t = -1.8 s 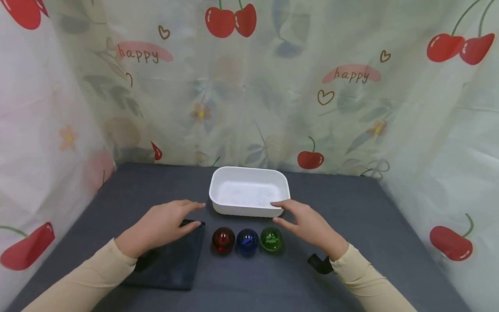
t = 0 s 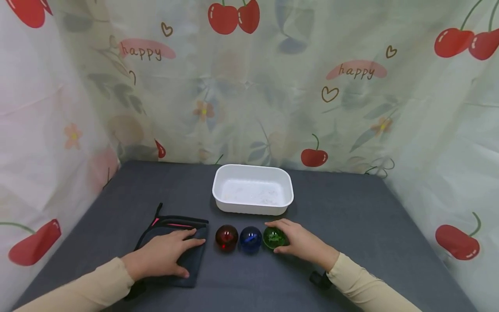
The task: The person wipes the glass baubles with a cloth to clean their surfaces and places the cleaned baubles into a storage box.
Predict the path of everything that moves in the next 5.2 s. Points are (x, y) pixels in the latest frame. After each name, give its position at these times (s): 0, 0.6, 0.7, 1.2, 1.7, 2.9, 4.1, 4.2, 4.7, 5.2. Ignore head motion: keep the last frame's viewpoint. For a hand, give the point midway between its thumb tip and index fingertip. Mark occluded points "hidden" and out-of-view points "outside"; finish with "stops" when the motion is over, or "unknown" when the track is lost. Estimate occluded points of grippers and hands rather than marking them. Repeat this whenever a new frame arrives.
green glass bauble: (274, 238) (274, 238) (274, 238) (275, 237) (277, 229) (258, 187) (259, 186) (259, 185) (259, 189) (256, 190)
dark blue-grey cloth: (171, 252) (170, 249) (170, 249) (172, 246) (167, 225) (236, 197) (238, 198) (238, 198) (236, 200) (233, 200)
left hand: (201, 255) (198, 251) (197, 250) (194, 240) (184, 204) (239, 175) (245, 178) (243, 178) (243, 182) (239, 182)
right hand: (269, 235) (269, 235) (269, 235) (270, 235) (272, 226) (254, 187) (256, 185) (257, 186) (257, 189) (254, 190)

